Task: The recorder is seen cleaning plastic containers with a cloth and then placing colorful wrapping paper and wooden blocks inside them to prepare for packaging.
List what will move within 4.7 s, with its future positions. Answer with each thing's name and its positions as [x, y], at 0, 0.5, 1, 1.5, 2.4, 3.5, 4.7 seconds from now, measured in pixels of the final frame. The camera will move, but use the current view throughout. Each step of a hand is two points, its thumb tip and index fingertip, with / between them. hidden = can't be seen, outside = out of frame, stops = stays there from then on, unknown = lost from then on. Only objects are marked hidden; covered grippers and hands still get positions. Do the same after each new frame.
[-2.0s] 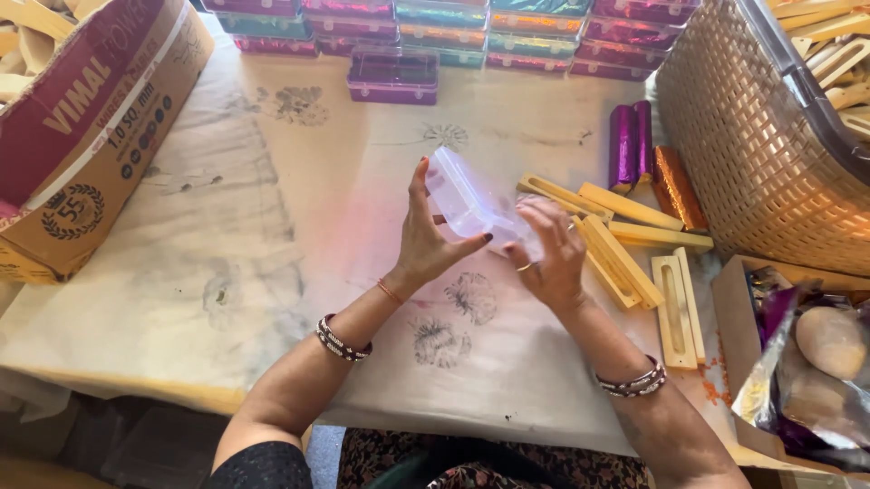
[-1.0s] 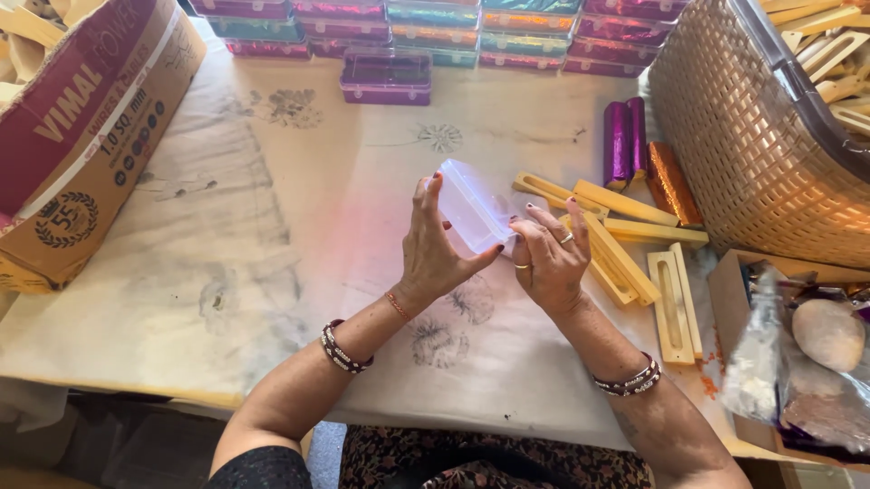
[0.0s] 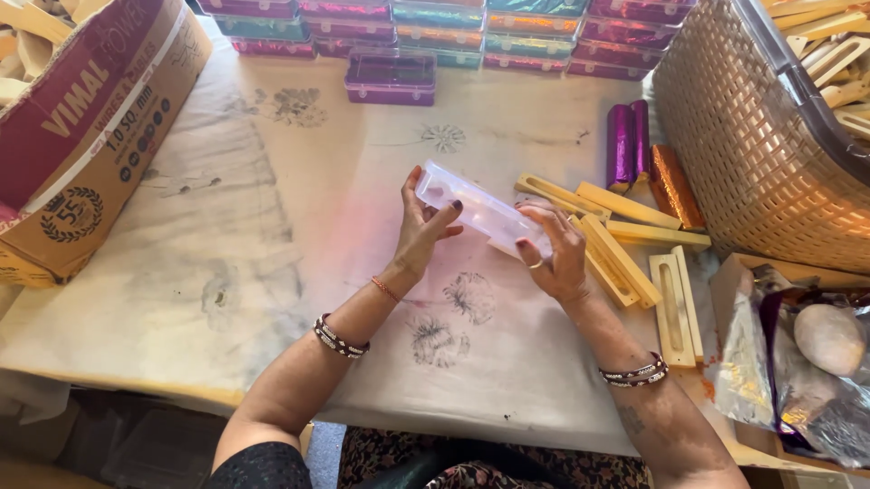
clear plastic box with hinged lid: [483, 212] [486, 212] [500, 212] [499, 211] [457, 212] stops
purple foil-wrapped roll: [620, 145] [620, 145] [620, 145] [620, 145] [620, 145] [612, 130] [545, 159]
left hand: [458, 206]/[417, 168] [457, 207]/[418, 167] [476, 236]/[440, 164] [414, 183]/[437, 174] [407, 185]/[404, 177] [413, 199]/[408, 197] [420, 251]/[432, 176]
right hand: [524, 228]/[525, 211] [537, 220]/[530, 206] [585, 184]/[576, 186] [575, 186]/[567, 186] [583, 189]/[589, 177] [624, 162]/[642, 158] [590, 196]/[597, 165]

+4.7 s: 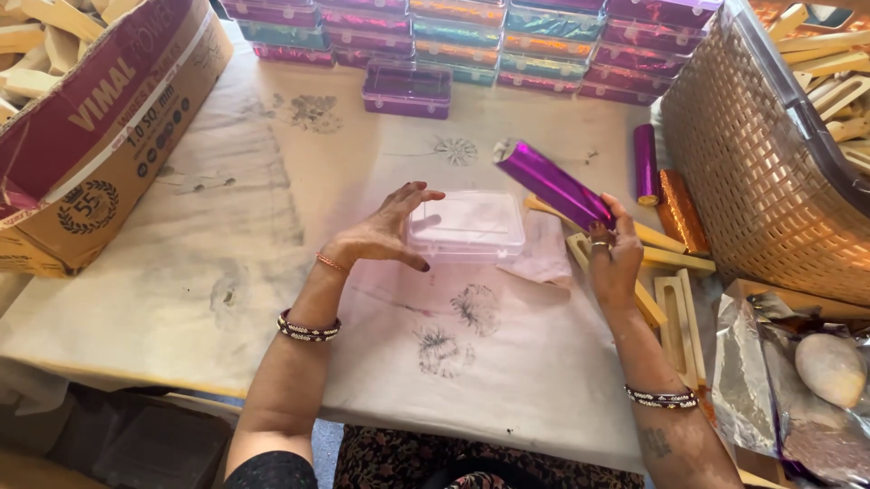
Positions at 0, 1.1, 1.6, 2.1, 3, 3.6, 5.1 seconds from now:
clear plastic box with hinged lid: [466, 228] [483, 238] [482, 236] [478, 246] [473, 264] stops
purple foil-wrapped roll: [555, 185] [481, 263] [477, 268] [468, 277] stops
left hand: [426, 268]/[441, 194] [432, 191]/[445, 195] [432, 190]/[446, 193] [431, 202]/[440, 189] [411, 225]/[425, 205] [417, 222]/[427, 207] [423, 224]/[432, 209]
right hand: [597, 223]/[606, 193] [533, 261]/[525, 239] [528, 263]/[521, 254] [522, 273]/[516, 266] [637, 201]/[659, 200] [652, 221]/[672, 217] [664, 223]/[683, 223]

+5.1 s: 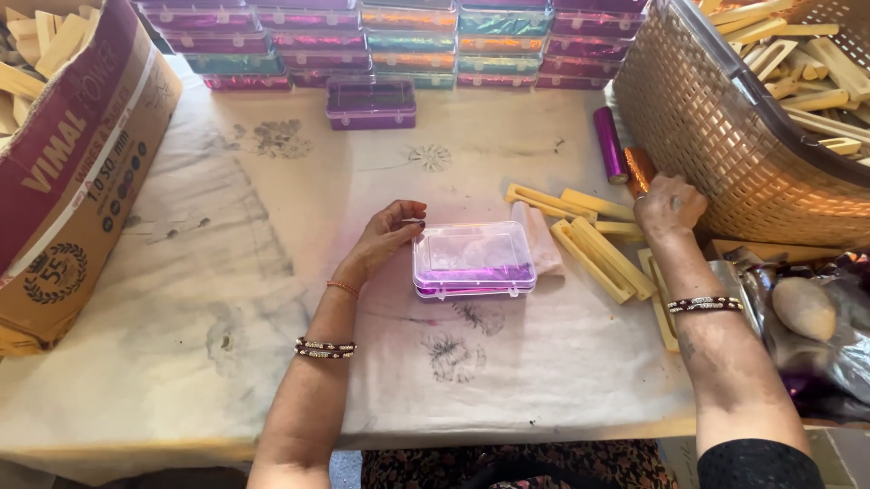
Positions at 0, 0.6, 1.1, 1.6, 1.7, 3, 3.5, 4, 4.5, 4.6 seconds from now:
orange foil-wrapped roll: [642, 170] [642, 170] [642, 170] [642, 170] [642, 170] [514, 199] [511, 234] [511, 213] [505, 215] [504, 215]
left hand: [419, 226]/[424, 211] [420, 222]/[427, 208] [422, 222]/[427, 208] [421, 222]/[427, 208] [421, 221]/[427, 209] [440, 222]/[431, 181] [463, 236]/[463, 203] [454, 220]/[445, 195] [464, 235]/[452, 196] [464, 234]/[458, 202]
right hand: [643, 193]/[659, 191] [612, 209]/[624, 212] [634, 206]/[659, 188] [645, 210]/[656, 192] [643, 211]/[655, 191] [565, 212]/[549, 192] [544, 238]/[523, 226] [539, 246]/[536, 204] [543, 228]/[534, 213] [543, 227]/[534, 212]

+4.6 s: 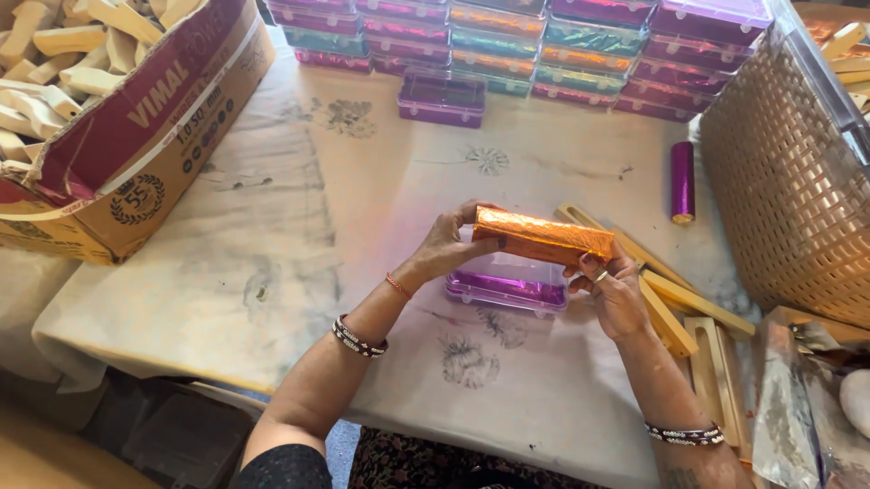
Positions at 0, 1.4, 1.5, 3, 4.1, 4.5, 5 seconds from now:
clear plastic box with hinged lid: [506, 277] [506, 277] [506, 277] [506, 277] [502, 262] [510, 255] [509, 256]
orange foil-wrapped roll: [542, 236] [541, 233] [539, 235] [557, 217] [553, 232] [506, 265] [499, 270]
left hand: [502, 248]/[503, 214] [501, 242]/[502, 215] [500, 239]/[505, 211] [468, 243]/[476, 185] [457, 192]/[467, 218] [462, 196]/[475, 219] [466, 199]/[477, 215]
right hand: [586, 258]/[580, 240] [581, 261]/[584, 235] [580, 262]/[585, 234] [592, 249]/[605, 222] [610, 259]/[611, 223] [553, 283]/[552, 249] [547, 293]/[542, 269]

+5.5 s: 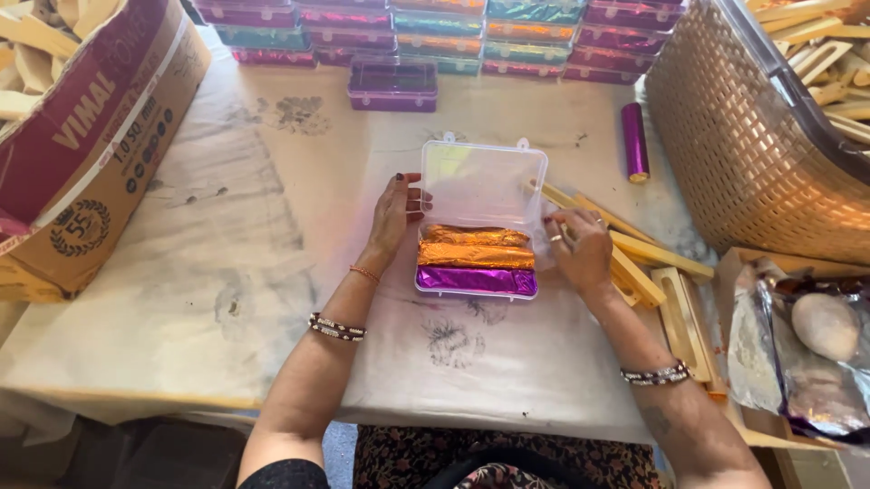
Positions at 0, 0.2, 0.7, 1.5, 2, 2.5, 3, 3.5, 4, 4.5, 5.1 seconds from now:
purple foil-wrapped roll: [635, 141] [635, 141] [626, 136] [583, 114] [509, 223] [513, 210] [505, 213] [489, 228] stops
left hand: [401, 175]/[421, 179] [400, 176]/[419, 178] [408, 183]/[418, 179] [412, 177]/[400, 154] [462, 227]/[466, 186] [467, 216]/[461, 190] [459, 218]/[459, 193] [445, 237]/[442, 217] [442, 227]/[440, 219] [441, 230]/[437, 221] [445, 219]/[442, 206]
right hand: [552, 223]/[552, 219] [570, 188]/[574, 184] [611, 179]/[619, 153] [645, 166]/[632, 147] [580, 234]/[562, 231] [570, 242]/[559, 210] [553, 239]/[554, 210] [542, 240]/[539, 218] [536, 225]/[536, 214] [532, 232]/[532, 219] [535, 235]/[534, 221]

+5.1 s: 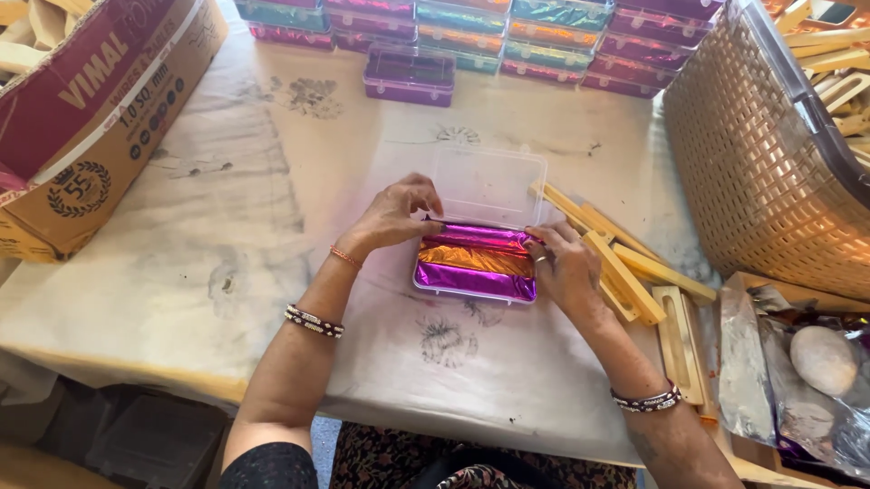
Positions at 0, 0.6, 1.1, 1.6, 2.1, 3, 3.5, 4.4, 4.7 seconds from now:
orange foil-wrapped roll: [476, 258] [476, 258] [476, 258] [476, 258] [476, 258] [500, 255] [487, 257] stops
purple foil-wrapped roll: [478, 235] [479, 238] [478, 240] [476, 240] [483, 230] [525, 203] [502, 219] [482, 239] [480, 240]
left hand: [439, 223]/[437, 209] [437, 198]/[441, 190] [435, 195]/[439, 194] [435, 197]/[439, 195] [436, 183]/[420, 167] [479, 305]/[495, 254] [482, 273]/[485, 252] [440, 206]/[426, 176] [438, 192]/[448, 187]
right hand: [528, 247]/[528, 232] [526, 246]/[526, 232] [526, 249]/[525, 237] [527, 249]/[526, 232] [532, 246]/[533, 225] [574, 226]/[581, 206] [552, 236]/[557, 218] [526, 253]/[527, 237] [530, 248]/[525, 237]

